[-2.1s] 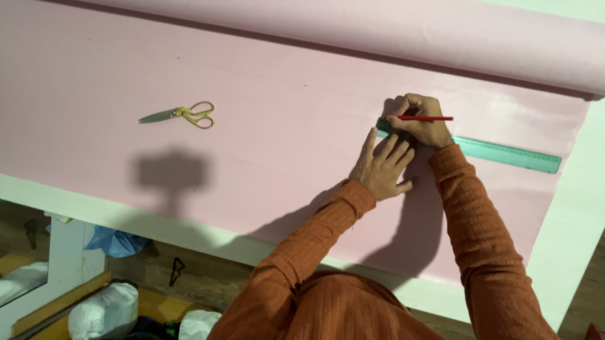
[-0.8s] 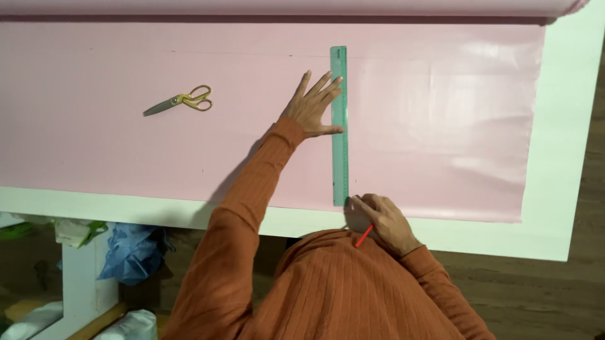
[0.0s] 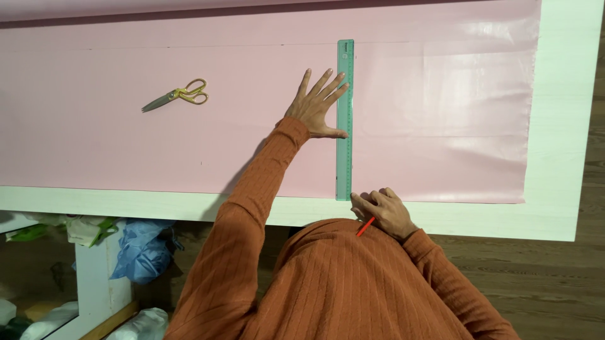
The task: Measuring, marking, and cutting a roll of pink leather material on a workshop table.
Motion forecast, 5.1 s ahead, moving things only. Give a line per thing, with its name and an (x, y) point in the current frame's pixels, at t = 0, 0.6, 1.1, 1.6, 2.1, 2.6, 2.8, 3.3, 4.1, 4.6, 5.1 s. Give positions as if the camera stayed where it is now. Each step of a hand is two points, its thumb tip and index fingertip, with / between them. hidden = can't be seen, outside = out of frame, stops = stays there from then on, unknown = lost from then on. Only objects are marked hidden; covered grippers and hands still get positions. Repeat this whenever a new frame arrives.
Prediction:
green plastic ruler: (345, 120) (349, 123) (349, 124) (348, 124) (348, 124) (339, 121) (336, 118) (332, 114) (333, 135) (277, 172) (246, 194)
red pencil: (367, 225) (366, 227) (365, 228) (365, 228) (385, 169) (379, 75) (374, 76) (372, 60) (374, 238) (379, 260) (343, 202)
left hand: (347, 142)/(347, 86) (348, 143)/(349, 87) (347, 145)/(349, 89) (347, 145)/(349, 89) (348, 145)/(350, 89) (347, 144)/(347, 88) (345, 144)/(346, 88) (345, 145)/(346, 87) (351, 153)/(353, 96) (306, 155)/(289, 110) (210, 161)/(193, 140)
right hand: (357, 211)/(352, 193) (356, 213)/(352, 194) (356, 213)/(351, 195) (355, 213)/(350, 195) (388, 164)/(380, 161) (366, 66)/(371, 67) (363, 66)/(367, 70) (362, 50)/(366, 56) (365, 223)/(371, 228) (371, 232)/(365, 220) (345, 184)/(334, 167)

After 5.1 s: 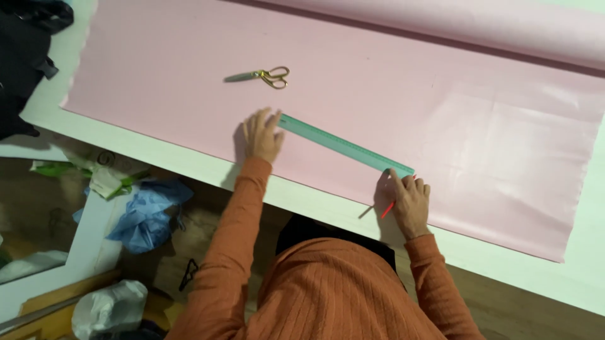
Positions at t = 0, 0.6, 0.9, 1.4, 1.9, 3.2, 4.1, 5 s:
green plastic ruler: (346, 147) (324, 131) (277, 102) (277, 102) (313, 109) (320, 69) (323, 55) (348, 38)
red pencil: (391, 205) (357, 164) (319, 137) (363, 145) (458, 156) (394, 149) (391, 150) (395, 135)
gold-handled scissors: (259, 76) (270, 86) (284, 86) (351, 125) (452, 142) (462, 136) stops
left hand: (285, 132)/(280, 109) (248, 91)/(252, 83) (259, 91)/(263, 81) (329, 118)/(335, 114) (329, 161)/(336, 139) (300, 121)/(301, 98) (298, 112)/(298, 88) (306, 101)/(307, 77)
right hand: (397, 189)/(393, 170) (348, 152)/(360, 137) (309, 124)/(321, 94) (355, 130)/(365, 124) (457, 149)/(460, 147) (401, 132)/(404, 118) (396, 132)/(398, 114) (399, 114)/(410, 100)

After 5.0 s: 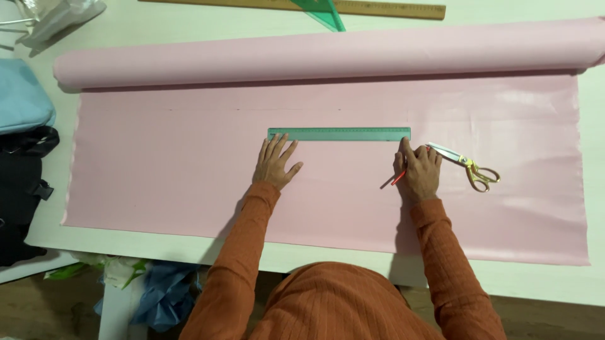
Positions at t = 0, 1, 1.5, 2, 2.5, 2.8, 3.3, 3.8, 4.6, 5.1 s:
red pencil: (401, 176) (400, 172) (403, 175) (306, 125) (293, 119) (295, 118) (298, 118) (324, 134) (344, 141) (342, 145)
right hand: (399, 154)/(406, 137) (399, 151)/(407, 135) (404, 151)/(411, 135) (288, 124)/(290, 122) (276, 124)/(284, 121) (276, 123)/(284, 120) (278, 123)/(285, 120) (305, 125)/(308, 112) (321, 142)/(326, 126) (316, 138)/(322, 124)

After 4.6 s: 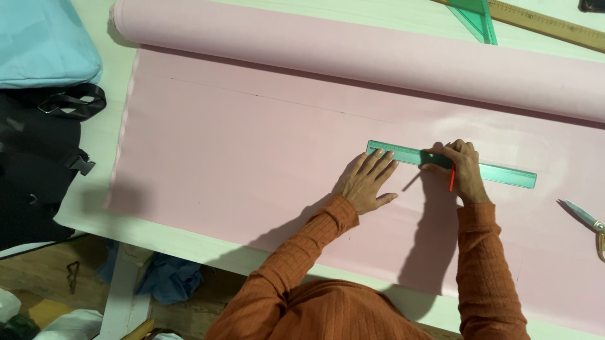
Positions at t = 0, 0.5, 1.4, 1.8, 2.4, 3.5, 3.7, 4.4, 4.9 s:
green plastic ruler: (450, 163) (450, 164) (453, 162) (454, 163) (453, 164) (334, 181) (330, 187) (345, 195) (347, 192)
red pencil: (452, 176) (451, 180) (405, 136) (408, 136) (407, 136) (353, 262) (346, 274) (340, 284) (336, 264)
left hand: (396, 196)/(395, 161) (397, 196)/(395, 162) (395, 196)/(390, 166) (396, 197)/(391, 167) (395, 197)/(390, 168) (334, 172)/(314, 133) (336, 178)/(321, 131) (343, 206)/(353, 150) (344, 206)/(354, 147)
right hand: (422, 169)/(430, 152) (420, 165)/(426, 149) (377, 139)/(387, 138) (379, 139)/(390, 138) (378, 140)/(389, 139) (363, 248)/(356, 233) (354, 267)/(350, 246) (346, 277)/(338, 254) (334, 270)/(354, 266)

